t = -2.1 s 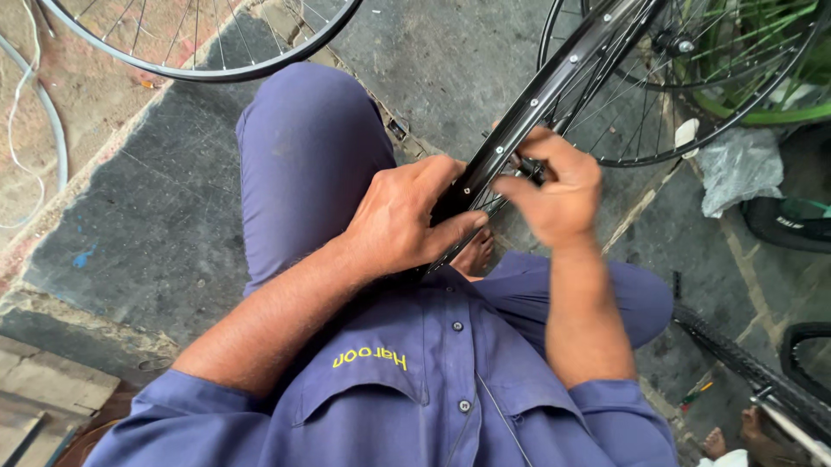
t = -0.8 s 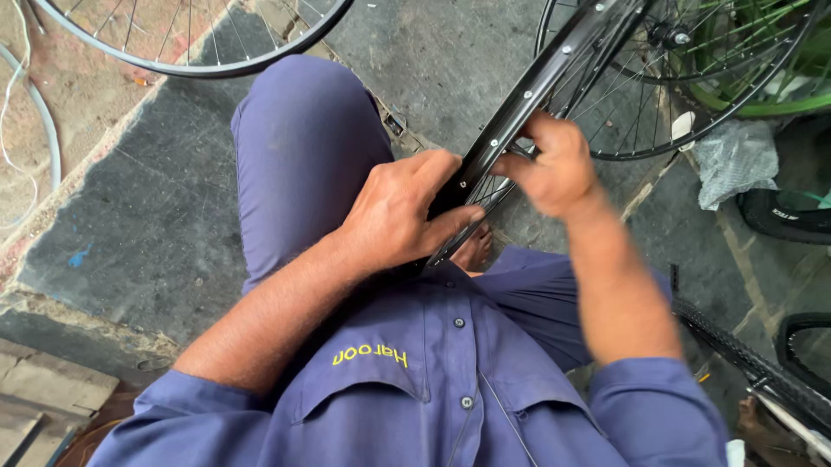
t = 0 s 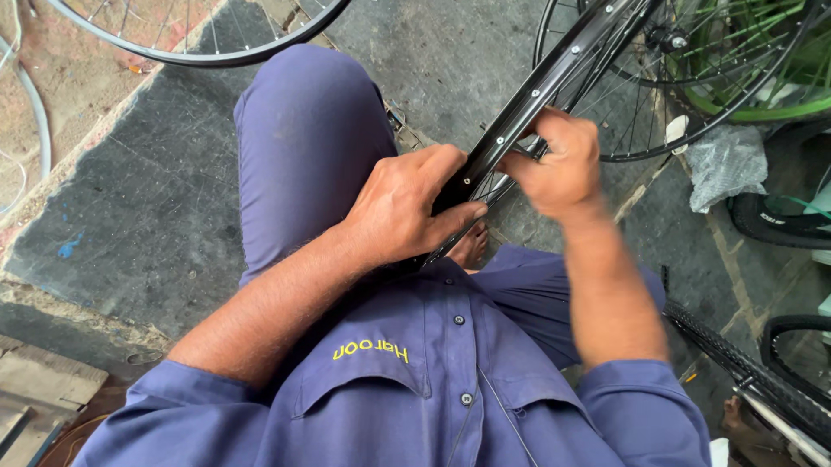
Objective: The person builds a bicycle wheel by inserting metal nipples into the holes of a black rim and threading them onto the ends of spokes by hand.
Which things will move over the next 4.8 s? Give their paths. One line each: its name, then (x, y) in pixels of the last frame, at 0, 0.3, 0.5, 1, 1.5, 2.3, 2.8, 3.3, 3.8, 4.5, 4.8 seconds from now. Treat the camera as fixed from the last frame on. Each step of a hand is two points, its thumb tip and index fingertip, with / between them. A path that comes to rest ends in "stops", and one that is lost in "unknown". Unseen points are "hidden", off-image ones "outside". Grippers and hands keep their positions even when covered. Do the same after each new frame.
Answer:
black spoked bicycle wheel: (532, 114) (534, 113) (533, 115) (535, 125) (538, 131) (529, 118) (533, 125) (528, 125) stops
small metal spoke wrench: (519, 150) (523, 147) (523, 155) (524, 175) (508, 155) (507, 151) (510, 166) (503, 165) (512, 158) stops
left hand: (479, 215)/(458, 177) (479, 216)/(458, 173) (479, 218)/(455, 179) (518, 167)/(488, 106) (485, 205)/(473, 136) (481, 210)/(450, 170) (485, 218)/(460, 178) (484, 216)/(456, 176) (482, 216)/(452, 178) stops
right hand: (493, 146)/(504, 128) (498, 145)/(507, 133) (513, 149)/(497, 117) (500, 170)/(509, 169) (497, 168)/(512, 151) (495, 172)/(502, 140) (486, 178)/(475, 146) (506, 175)/(473, 145) (495, 159)/(506, 143) (488, 157)/(499, 138) (484, 168)/(489, 142)

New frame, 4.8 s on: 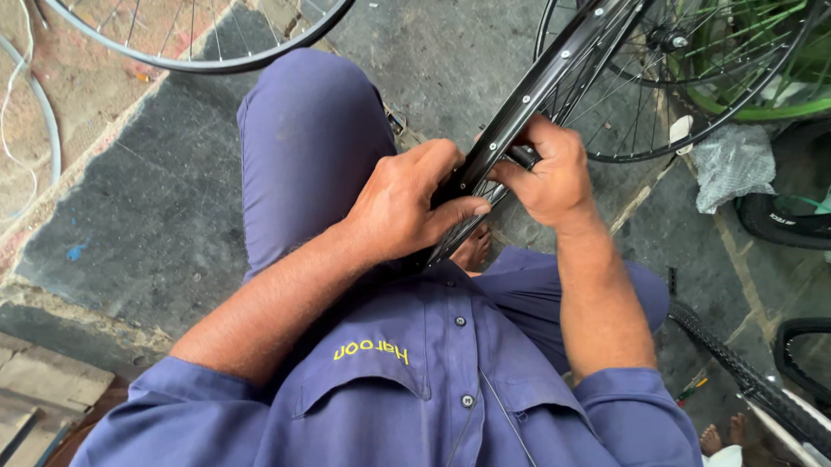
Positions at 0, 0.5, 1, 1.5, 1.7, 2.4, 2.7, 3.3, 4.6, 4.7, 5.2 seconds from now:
left hand: (482, 210)/(451, 175) (483, 213)/(453, 176) (486, 213)/(455, 173) (484, 213)/(457, 172) (485, 213)/(460, 170) (486, 210)/(455, 170) (482, 210)/(451, 170) (492, 199)/(465, 150) (485, 207)/(455, 164) (486, 207)/(456, 170) (487, 206)/(461, 160)
right hand: (487, 163)/(492, 137) (505, 151)/(491, 129) (507, 148)/(500, 136) (490, 152)/(501, 130) (471, 142)/(508, 153) (473, 143)/(509, 150) (503, 145)/(498, 140) (491, 159)/(505, 145) (511, 154)/(514, 140) (517, 167)/(507, 126) (479, 157)/(464, 119)

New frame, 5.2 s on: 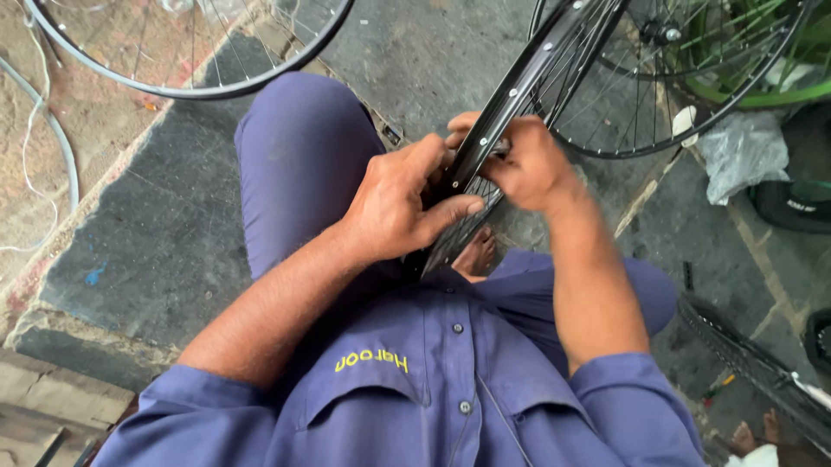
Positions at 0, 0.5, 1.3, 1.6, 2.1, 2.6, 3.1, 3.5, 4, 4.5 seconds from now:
small metal spoke wrench: (500, 147) (494, 155) (504, 152) (502, 163) (503, 141) (506, 157) (504, 163) (503, 167) (493, 164) (504, 154)
left hand: (479, 208)/(451, 164) (476, 205)/(442, 170) (481, 208)/(442, 171) (492, 179)/(455, 143) (476, 193)/(453, 141) (479, 211)/(444, 159) (477, 219)/(445, 176) stops
right hand: (472, 161)/(455, 124) (489, 172)/(473, 144) (484, 169)/(488, 129) (478, 148)/(498, 145) (510, 157)/(517, 143) (472, 140)/(503, 139) (511, 172)/(477, 142) (483, 180)/(463, 146) (497, 167)/(472, 143) (486, 159)/(494, 143)

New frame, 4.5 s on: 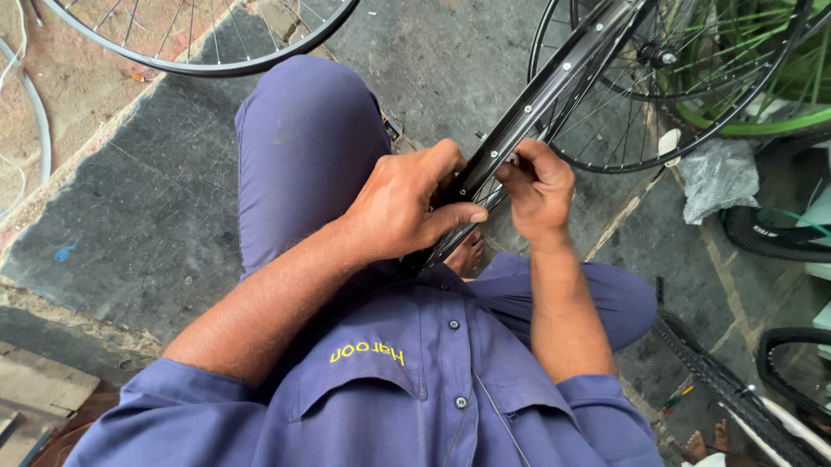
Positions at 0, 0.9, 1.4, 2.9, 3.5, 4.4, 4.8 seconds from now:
left hand: (483, 219)/(453, 176) (484, 216)/(454, 172) (484, 216)/(455, 173) (484, 217)/(454, 176) (485, 219)/(458, 172) (519, 153)/(497, 111) (472, 211)/(462, 159)
right hand: (494, 161)/(502, 147) (500, 171)/(491, 130) (495, 156)/(503, 142) (509, 157)/(497, 133) (490, 149)/(513, 146) (511, 150)/(499, 155) (509, 158)/(515, 141)

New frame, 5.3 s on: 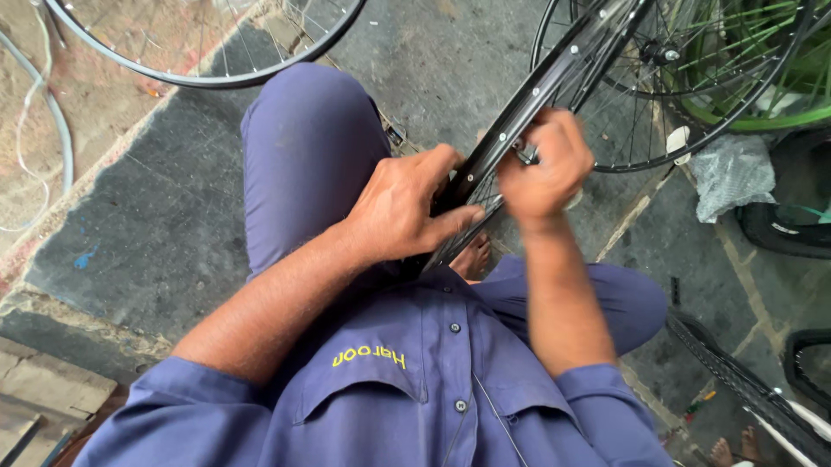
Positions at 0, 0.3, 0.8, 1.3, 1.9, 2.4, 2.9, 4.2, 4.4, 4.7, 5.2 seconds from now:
small metal spoke wrench: (522, 147) (513, 154) (515, 161) (511, 151) (521, 155) (519, 166) hidden hidden (516, 155) stops
left hand: (476, 215)/(455, 169) (475, 222)/(453, 178) (475, 223)/(453, 182) (473, 215)/(448, 177) (477, 221)/(452, 182) (469, 231)/(450, 189) (470, 233)/(447, 199) (472, 222)/(450, 181) stops
right hand: (483, 129)/(516, 130) (508, 164)/(514, 142) (477, 153)/(494, 138) (509, 170)/(487, 134) (524, 150)/(523, 125) (495, 150)/(518, 145) (478, 141)/(481, 124) (512, 149)/(500, 123) (487, 169)/(492, 124) (475, 135)/(510, 140) (495, 168)/(492, 126)

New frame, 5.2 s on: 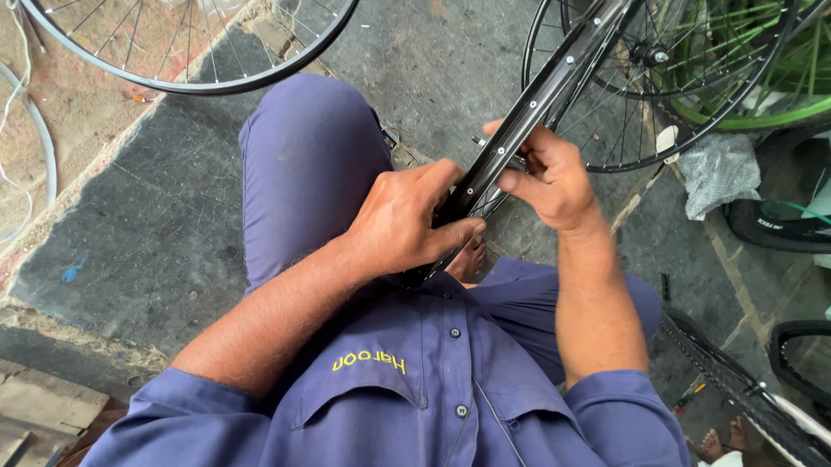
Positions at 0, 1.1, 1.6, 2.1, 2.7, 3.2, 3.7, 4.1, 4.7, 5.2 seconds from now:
black spoked bicycle wheel: (530, 125) (536, 134) (538, 129) (532, 121) (514, 124) (514, 128) (517, 137) (519, 139) (520, 134) (515, 133)
small metal spoke wrench: (517, 161) (499, 161) (488, 174) (485, 160) (490, 164) (494, 171) (495, 176) (491, 186) (500, 173) (493, 182)
left hand: (475, 227)/(452, 189) (482, 224)/(475, 155) (476, 230)/(447, 193) (469, 221)/(437, 184) (472, 227)/(437, 186) (470, 230)/(436, 191) (471, 236)/(441, 194) (469, 234)/(444, 193) (472, 228)/(439, 187) (471, 227)/(444, 182)
right hand: (497, 175)/(493, 133) (504, 157)/(503, 144) (475, 185)/(493, 173) (472, 166)/(492, 149) (474, 174)/(467, 141) (494, 180)/(493, 132) (465, 190)/(448, 161) (466, 200)/(453, 167) (482, 170)/(488, 156) (455, 159)/(490, 171)

